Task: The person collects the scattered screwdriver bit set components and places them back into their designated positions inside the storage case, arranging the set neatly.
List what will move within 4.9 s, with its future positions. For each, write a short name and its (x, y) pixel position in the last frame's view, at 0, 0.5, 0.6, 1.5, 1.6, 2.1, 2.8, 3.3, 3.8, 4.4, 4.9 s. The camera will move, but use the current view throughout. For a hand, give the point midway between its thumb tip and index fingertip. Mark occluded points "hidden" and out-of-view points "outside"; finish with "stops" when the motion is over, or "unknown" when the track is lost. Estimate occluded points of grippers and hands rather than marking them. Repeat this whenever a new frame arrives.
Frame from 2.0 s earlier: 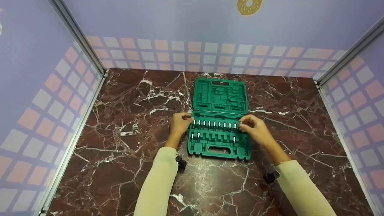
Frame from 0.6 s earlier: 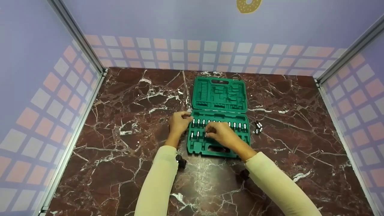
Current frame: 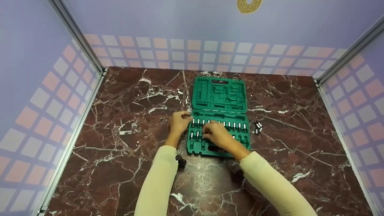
right hand: (201, 132) (201, 130) (201, 130) (201, 130) (202, 130) (213, 124) (245, 114) (257, 114) (257, 117) (258, 119) (259, 120)

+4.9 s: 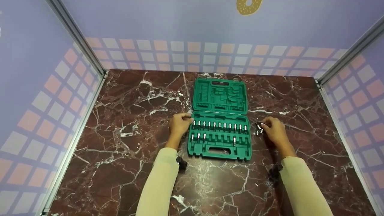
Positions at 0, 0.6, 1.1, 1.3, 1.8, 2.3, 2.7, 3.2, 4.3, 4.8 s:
silver and black bit socket: (262, 124) (261, 123) (252, 123) (247, 124) (233, 127) (218, 133) (212, 136) stops
right hand: (260, 121) (259, 119) (249, 120) (244, 121) (230, 125) (215, 131) (209, 134) (207, 134) (207, 131) (209, 128)

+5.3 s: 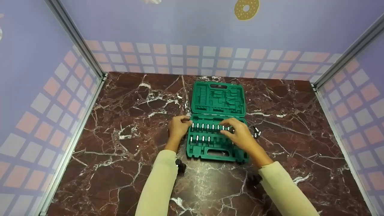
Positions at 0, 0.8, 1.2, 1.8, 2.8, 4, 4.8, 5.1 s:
silver and black bit socket: (256, 129) hidden hidden (256, 128) (257, 126) (260, 124) (241, 127) (232, 131)
right hand: (218, 126) (249, 118) (253, 121) (253, 124) (254, 123) (257, 121) (239, 123) (230, 127)

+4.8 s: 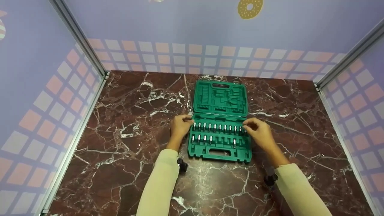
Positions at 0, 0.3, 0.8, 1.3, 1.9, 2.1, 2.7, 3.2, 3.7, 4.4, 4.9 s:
silver and black bit socket: (244, 127) (234, 131) (223, 137) (217, 139) stops
right hand: (241, 122) (232, 126) (219, 134) (214, 137) (213, 134) (213, 134) (213, 134) (216, 132) (233, 124) (259, 123) (265, 130)

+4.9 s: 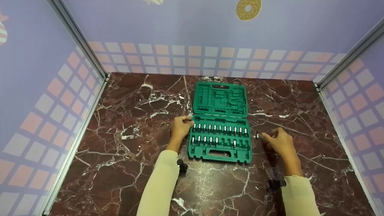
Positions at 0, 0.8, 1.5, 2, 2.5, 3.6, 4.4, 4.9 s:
silver and black bit socket: hidden (268, 138) (266, 138) (263, 134) (255, 133) (229, 139) (223, 140) (223, 141)
right hand: (265, 131) (264, 136) (264, 136) (260, 132) (252, 131) (225, 137) (219, 137) (220, 136)

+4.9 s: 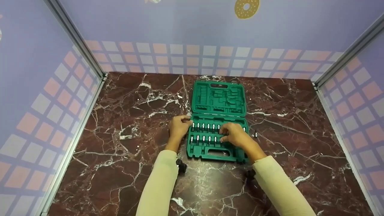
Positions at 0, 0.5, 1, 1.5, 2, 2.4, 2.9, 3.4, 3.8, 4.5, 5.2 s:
silver and black bit socket: (256, 134) (256, 134) (256, 134) (256, 134) (256, 134) (256, 134) (256, 134) (256, 134) (256, 134) (254, 131) (242, 134)
right hand: (218, 135) (218, 135) (218, 135) (226, 130) (242, 125) (252, 125) (253, 131) (253, 132) (254, 132) (251, 129) (238, 131)

